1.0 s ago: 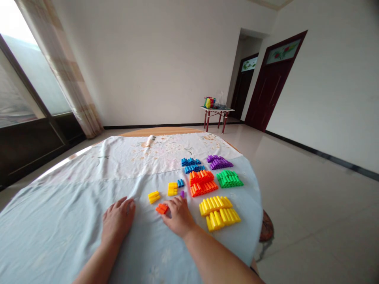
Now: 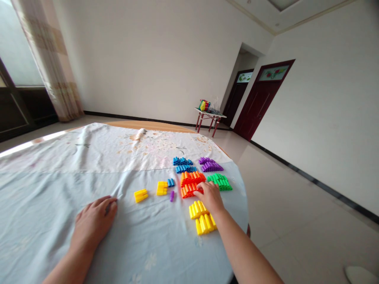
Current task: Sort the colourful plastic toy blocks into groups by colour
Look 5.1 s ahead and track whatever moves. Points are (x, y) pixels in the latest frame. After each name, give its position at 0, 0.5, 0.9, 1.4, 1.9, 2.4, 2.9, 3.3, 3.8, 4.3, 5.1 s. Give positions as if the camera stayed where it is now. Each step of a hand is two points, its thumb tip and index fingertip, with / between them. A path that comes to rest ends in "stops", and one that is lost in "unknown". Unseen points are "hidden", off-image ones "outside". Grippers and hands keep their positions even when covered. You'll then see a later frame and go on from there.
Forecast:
yellow toy block: (162, 185) (162, 185) (162, 185) (154, 196) (137, 223) (138, 231) (146, 223) (149, 219) (151, 231) (207, 218) (212, 219)
right hand: (196, 190)/(198, 190) (173, 201)/(170, 195) (162, 193)/(158, 184) (158, 199)/(153, 197) (141, 231)/(137, 225) (133, 236)/(131, 227) (138, 236)/(142, 225) (149, 227)/(149, 215) (150, 242)/(149, 224) (209, 226)/(201, 211) (216, 227)/(209, 214)

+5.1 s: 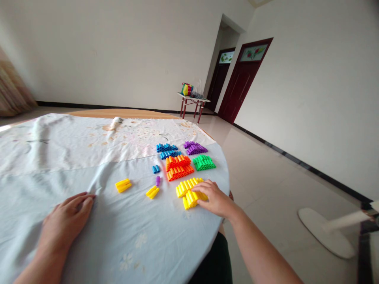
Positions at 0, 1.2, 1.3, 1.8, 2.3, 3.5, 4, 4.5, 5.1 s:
yellow toy block: (123, 185) (117, 193) (118, 196) (125, 205) (191, 189) (202, 190) stops
yellow toy block: (152, 192) (152, 192) (152, 192) (152, 192) (152, 192) (152, 192) (150, 196) (145, 202) (146, 203)
right hand: (200, 202)/(192, 192) (115, 198)/(114, 192) (117, 201)/(112, 193) (122, 214)/(121, 200) (194, 198)/(187, 182) (209, 190)/(201, 180) (149, 204)/(144, 194) (147, 207)/(139, 198) (148, 208)/(142, 199)

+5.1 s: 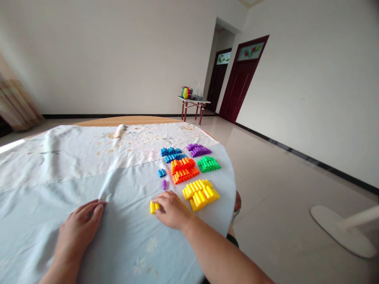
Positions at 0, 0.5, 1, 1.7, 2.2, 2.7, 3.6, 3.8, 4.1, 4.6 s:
yellow toy block: (155, 207) (187, 178) (205, 179) (205, 181) (206, 181) hidden hidden hidden hidden hidden
blue toy block: (162, 173) (162, 173) (162, 173) (162, 173) (162, 173) (162, 173) (147, 178) (148, 178) (150, 167) (182, 151)
right hand: (157, 211)/(150, 203) (192, 182)/(185, 172) (209, 182)/(202, 174) (210, 182)/(204, 175) (209, 173)/(203, 171) (159, 187)/(154, 181) (151, 179)/(148, 177) (151, 181)/(147, 178) (154, 170)/(147, 163) (184, 157)/(178, 152)

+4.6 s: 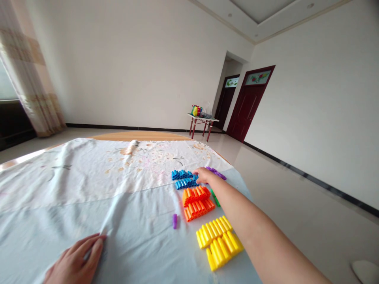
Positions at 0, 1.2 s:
blue toy block: (196, 175) (191, 182)

